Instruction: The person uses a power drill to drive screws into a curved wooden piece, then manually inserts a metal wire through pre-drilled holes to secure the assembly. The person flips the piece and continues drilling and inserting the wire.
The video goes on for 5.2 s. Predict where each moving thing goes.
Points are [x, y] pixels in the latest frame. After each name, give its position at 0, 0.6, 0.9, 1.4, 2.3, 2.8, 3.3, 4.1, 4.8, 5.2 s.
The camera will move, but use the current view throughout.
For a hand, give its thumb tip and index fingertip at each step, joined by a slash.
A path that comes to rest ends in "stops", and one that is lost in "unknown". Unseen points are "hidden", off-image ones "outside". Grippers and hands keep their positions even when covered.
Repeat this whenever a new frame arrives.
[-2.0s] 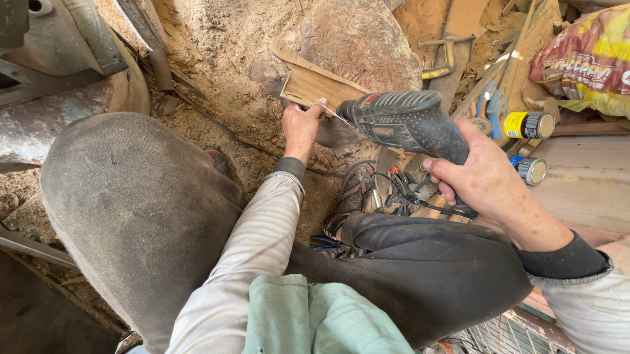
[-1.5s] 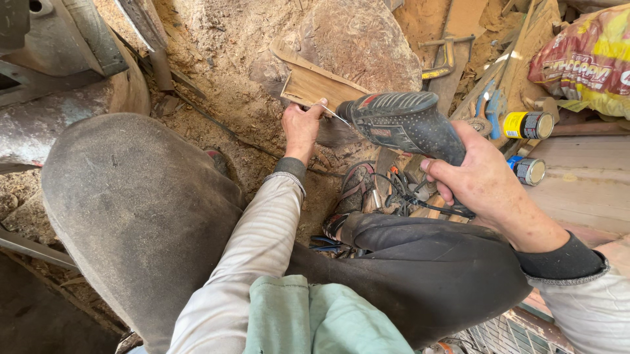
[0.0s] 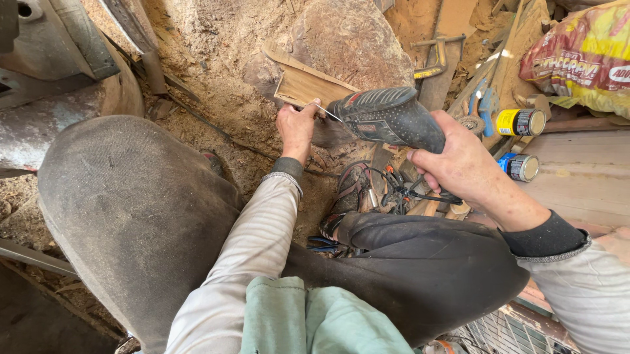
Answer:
power drill: [391, 119] [386, 119] [386, 119] [392, 118] [393, 120] [384, 120] [472, 105] [389, 91] [393, 87] [398, 95]
light curved wooden piece: [317, 87] [316, 87] [315, 87] [316, 87] [315, 88] [315, 88] [338, 101] [333, 66] [328, 123] [365, 166]
metal wire: [329, 113] [327, 113] [326, 113] [328, 113] [327, 114] [325, 113] [329, 115] [326, 103] [321, 67] [404, 102]
left hand: [317, 102]/[308, 107] [317, 101]/[309, 109] [316, 102]/[309, 107] [316, 103]/[308, 107] [316, 100]/[307, 106] [316, 101]/[307, 111] [315, 101]/[307, 103] [318, 66]/[305, 67] [320, 42]/[304, 13] [377, 110]/[357, 48]
right hand: [409, 157]/[412, 136] [405, 154]/[407, 134] [404, 155]/[406, 135] [409, 157]/[409, 137] [411, 159]/[410, 137] [404, 157]/[403, 136] [502, 156]/[498, 135] [406, 115]/[395, 111] [397, 111]/[413, 110] [464, 183]/[405, 124]

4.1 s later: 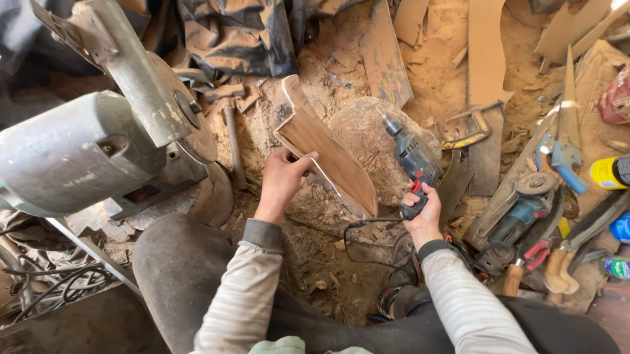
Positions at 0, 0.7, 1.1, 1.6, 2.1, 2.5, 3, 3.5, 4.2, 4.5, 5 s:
light curved wooden piece: [327, 152] [321, 185] [349, 213] [350, 207] [352, 217] [347, 222] [349, 223] [354, 226] [343, 198] [335, 183] [348, 146]
metal wire: [326, 177] [302, 155] [362, 167] [369, 199] [365, 211] [361, 220] [362, 227] [376, 234] [540, 203] [563, 232] [572, 288]
small wooden block: hidden hidden [321, 167] [346, 202] [352, 202] [348, 207] [345, 216] [357, 219] [359, 178] [344, 165] [380, 154]
left hand: [314, 155]/[309, 156] [294, 142]/[290, 128] [339, 175]/[323, 140] [357, 212]/[364, 162] [362, 225]/[375, 164] [355, 231]/[372, 171] [356, 239]/[376, 181] [361, 241]/[385, 183] [367, 196]/[364, 142] [369, 177]/[347, 138] [399, 171]/[386, 114]
right hand: [427, 179]/[416, 177] [404, 176]/[425, 173] [368, 211]/[348, 180] [371, 204]/[378, 217] [369, 214]/[380, 226] [373, 219]/[383, 238] [369, 231]/[386, 246] [386, 232]/[403, 246] [534, 216]/[535, 226] [551, 232]/[543, 238] [584, 268]/[574, 272]

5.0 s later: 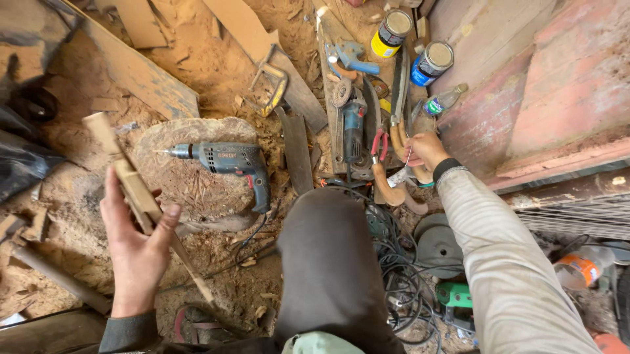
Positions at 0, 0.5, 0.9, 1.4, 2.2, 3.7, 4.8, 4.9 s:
light curved wooden piece: [146, 202] [288, 153] [276, 163] [211, 149] [251, 185] [146, 170] stops
small wooden block: [138, 211] [294, 161] [277, 194] [5, 220] [174, 197] [181, 237] hidden hidden
dark curved wooden piece: [296, 152] [296, 152] [296, 152] [296, 152] [296, 152] [181, 134] [137, 251] [150, 250]
left hand: [174, 208]/[106, 172] [284, 178]/[315, 123] [285, 221]/[302, 157] [28, 224]/outside [190, 194]/[128, 162] [138, 188]/[131, 180] [99, 280]/[125, 263] [103, 280]/[125, 262]
right hand: [404, 136]/[402, 143] [409, 178]/[404, 183] [388, 200]/[397, 187] [162, 274]/[151, 193] [217, 220]/[234, 176] [229, 247]/[209, 217] [107, 257]/[111, 244] [96, 248]/[105, 237]

